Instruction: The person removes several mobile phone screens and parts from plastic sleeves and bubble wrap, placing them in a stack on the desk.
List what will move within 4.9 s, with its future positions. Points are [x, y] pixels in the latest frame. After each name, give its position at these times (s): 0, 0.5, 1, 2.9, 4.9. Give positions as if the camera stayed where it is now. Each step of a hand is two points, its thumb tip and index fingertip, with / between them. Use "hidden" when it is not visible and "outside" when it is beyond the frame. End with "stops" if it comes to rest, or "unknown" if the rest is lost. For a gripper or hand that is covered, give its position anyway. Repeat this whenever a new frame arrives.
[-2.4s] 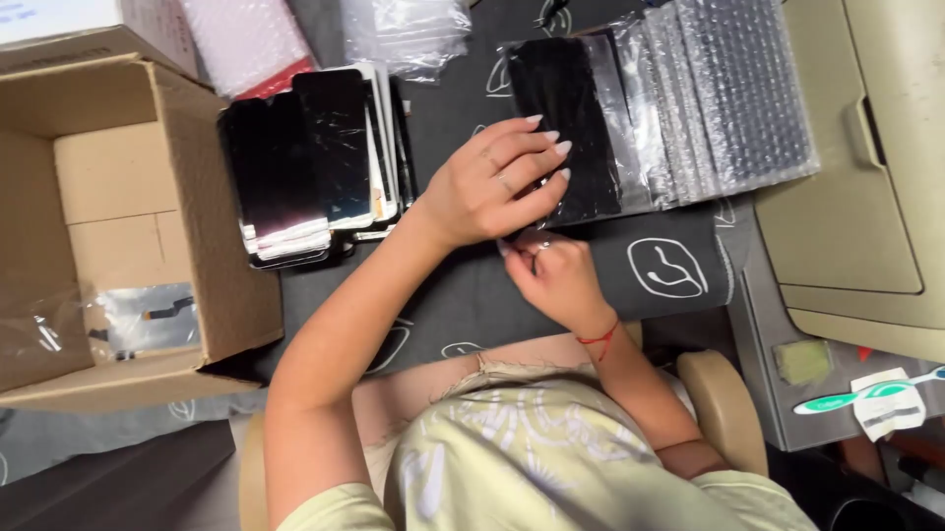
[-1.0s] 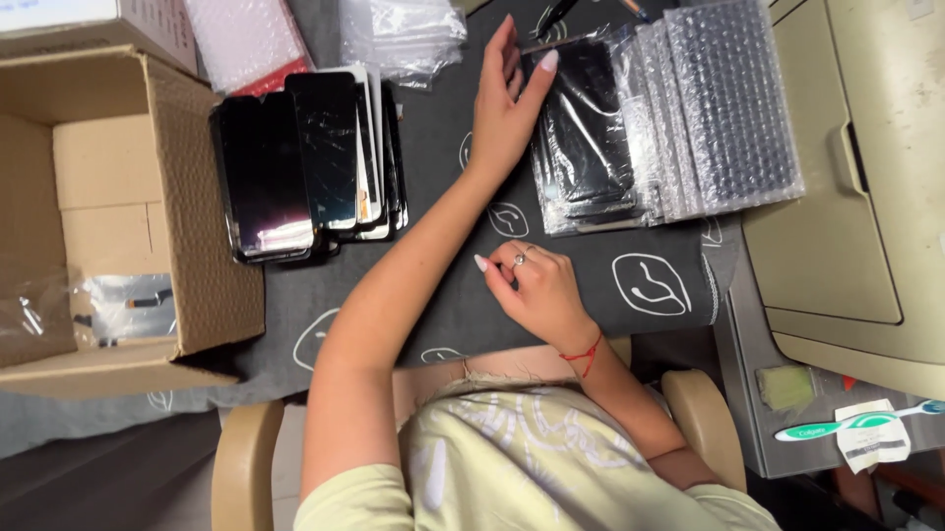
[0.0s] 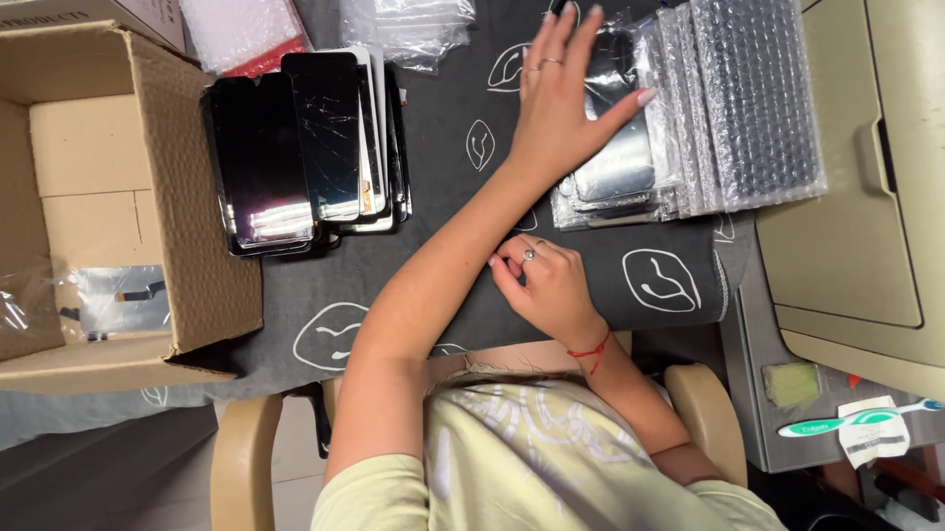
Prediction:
black phone screen in clear sleeve: [613, 118] [592, 119] [587, 99] [650, 33] [664, 56]
left hand: [646, 93]/[600, 13] [603, 87]/[538, 35] [596, 53]/[562, 10] [595, 114]/[596, 41] outside/[584, 6]

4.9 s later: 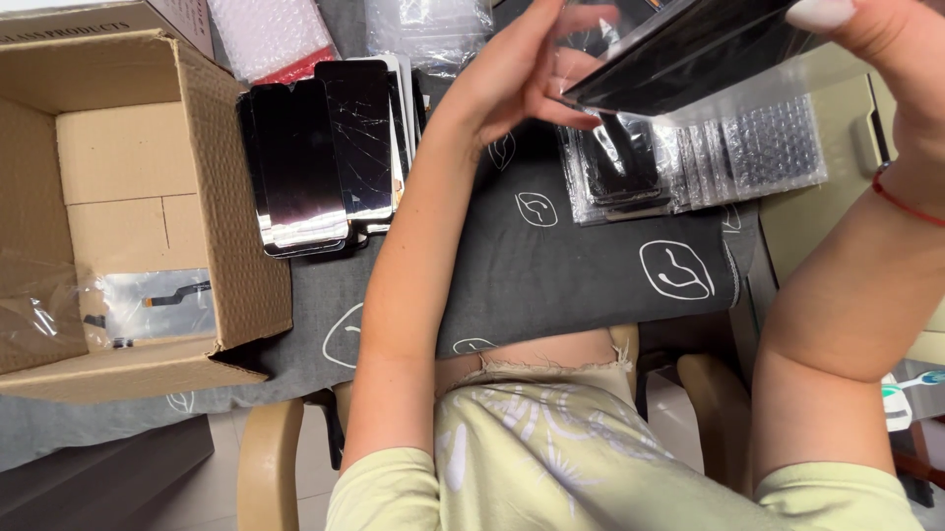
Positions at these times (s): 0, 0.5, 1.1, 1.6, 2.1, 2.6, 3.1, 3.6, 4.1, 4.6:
black phone screen in clear sleeve: [694, 52] [672, 66] [641, 76] [601, 83] [622, 101] [624, 107] [618, 109] [620, 110] [626, 123] [618, 129]
left hand: outside/[613, 11] [631, 36]/[610, 88] [640, 86]/[635, 58] [607, 97]/[564, 25] [625, 127]/[588, 63] [639, 123]/[600, 76] [627, 112]/[566, 38] [630, 118]/[558, 15] [625, 75]/[580, 35] [613, 65]/[586, 61]

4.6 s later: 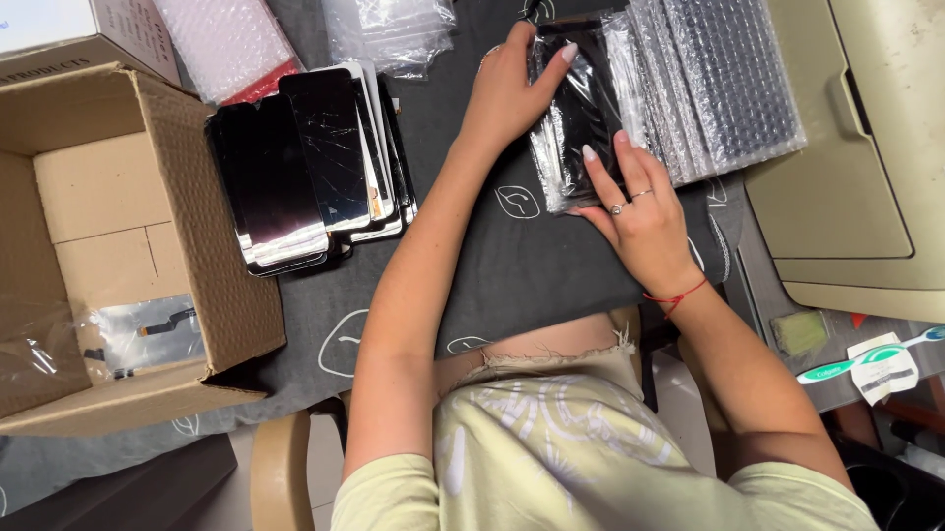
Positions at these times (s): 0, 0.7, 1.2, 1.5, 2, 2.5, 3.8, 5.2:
clear plastic sleeve: hidden hidden hidden hidden [414, 13] [396, 5] [447, 197] [459, 123]
left hand: [570, 50]/[545, 48] [567, 44]/[537, 12] [556, 123]/[529, 62] [472, 253]/[463, 243] [459, 254]/[420, 280] [474, 258]/[432, 284] [480, 278]/[486, 280] [483, 252]/[493, 243]
right hand: [574, 204]/[587, 156] [560, 217]/[599, 159] [592, 177]/[592, 145] [498, 73]/[502, 56] outside outside [533, 242]/[522, 217] [327, 227]/[303, 157]

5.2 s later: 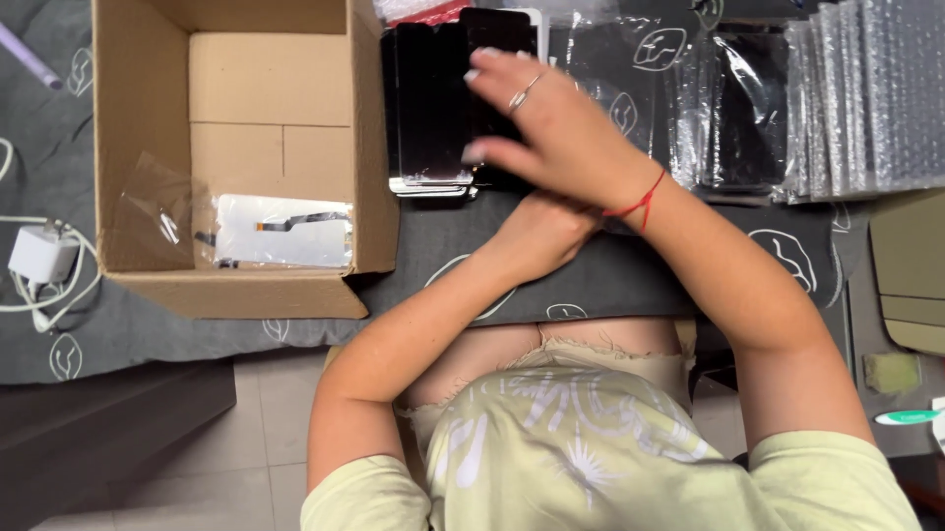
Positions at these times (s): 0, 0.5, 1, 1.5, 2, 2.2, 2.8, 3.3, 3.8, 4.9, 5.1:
black phone screen with flex cable: [433, 103] [432, 118] [554, 143] [712, 232] [644, 282] [650, 275] [654, 261] [625, 206] [611, 212] [645, 237] [689, 266]
clear plastic sleeve: [608, 86] [604, 103] [605, 85] [614, 117] [625, 122] [623, 121] [617, 121] [613, 128] [604, 128] [612, 136] [613, 137]
left hand: [595, 219]/[605, 213] [589, 212]/[589, 209] [606, 208]/[595, 215] [582, 214]/[593, 212] [588, 220]/[618, 195] [589, 220]/[616, 190] [581, 213]/[620, 196] [575, 226]/[639, 205] [593, 225]/[646, 199] [603, 233]/[656, 207] [590, 232]/[645, 202]
right hand: [475, 153]/[475, 77] [466, 212]/[448, 152] [650, 185]/[610, 166] [783, 272]/[764, 269] [699, 301]/[706, 302] [697, 294]/[712, 293] [675, 285]/[685, 282] [620, 268]/[646, 233] [625, 277]/[636, 242] [663, 244]/[656, 240] [750, 281]/[740, 280]

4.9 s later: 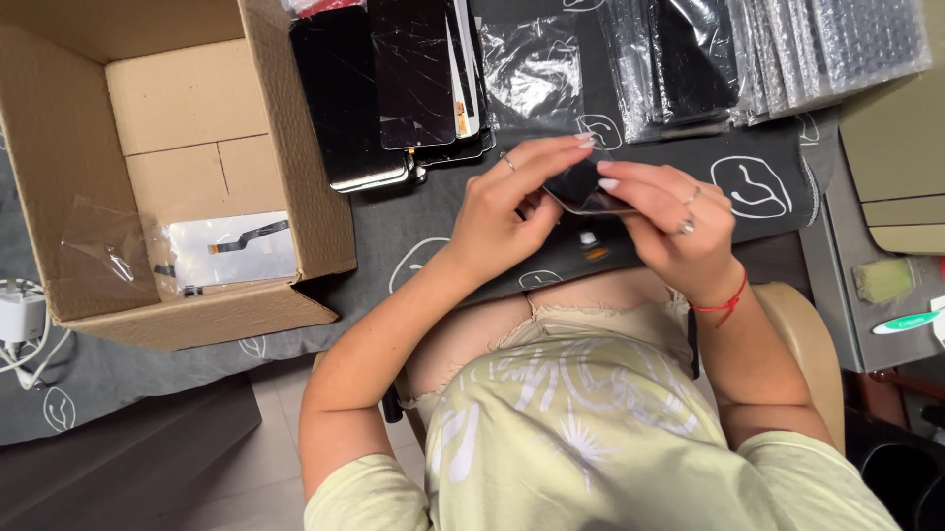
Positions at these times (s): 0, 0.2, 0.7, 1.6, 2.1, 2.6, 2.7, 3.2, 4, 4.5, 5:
black phone screen with flex cable: [588, 186] [633, 207] [726, 203] [606, 179] [634, 228] [631, 239] [626, 239] [621, 221] [590, 259] [608, 260] [616, 250]
clear plastic sleeve: [534, 86] [538, 87] [539, 81] [558, 77] [562, 70] [560, 61] [556, 64] [550, 75] [571, 75] [557, 72] [557, 73]
left hand: [550, 190]/[592, 152] [538, 191]/[583, 149] [543, 174]/[579, 139] [573, 212]/[596, 141] [578, 220]/[616, 156] [576, 214]/[587, 126] [560, 174]/[582, 128] [557, 171]/[564, 152] [581, 192]/[587, 158] [570, 185]/[589, 159] [545, 188]/[594, 162]
right hand: [610, 189]/[601, 187] [699, 211]/[690, 211] [748, 211]/[782, 210] [570, 180]/[630, 123] [631, 233]/[643, 197] [614, 234]/[599, 225] [608, 235]/[592, 226] [600, 221]/[603, 214] [604, 265]/[583, 165] [619, 266]/[613, 175] [622, 246]/[625, 165]

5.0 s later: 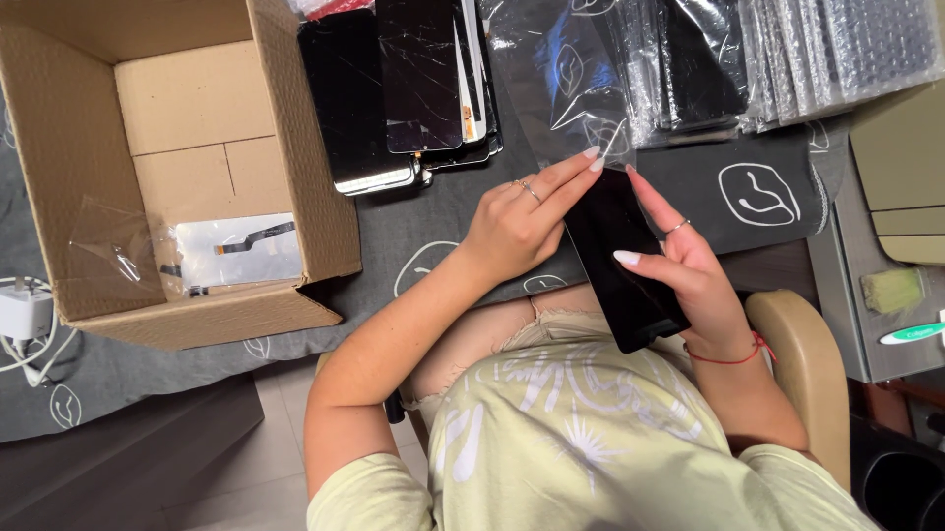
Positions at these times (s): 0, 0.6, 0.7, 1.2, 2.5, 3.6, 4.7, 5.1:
black phone screen with flex cable: [620, 258] [623, 238] [621, 232] [615, 210] [609, 218] [604, 215] stops
clear plastic sleeve: [564, 81] [568, 89] [568, 90] [563, 105] [584, 174] [594, 199] stops
left hand: [550, 196]/[600, 171] [582, 217]/[620, 189] [582, 219]/[619, 190] [573, 212]/[614, 194] [612, 269]/[647, 253] [632, 301]/[652, 282] [631, 303]/[653, 284] [631, 307]/[655, 289]
right hand: [627, 255]/[630, 173] [632, 242]/[649, 179] [641, 237]/[651, 181] [664, 238]/[661, 202] [708, 252]/[659, 211] [669, 256]/[677, 265] [673, 259]/[680, 269] [683, 266]/[684, 270]

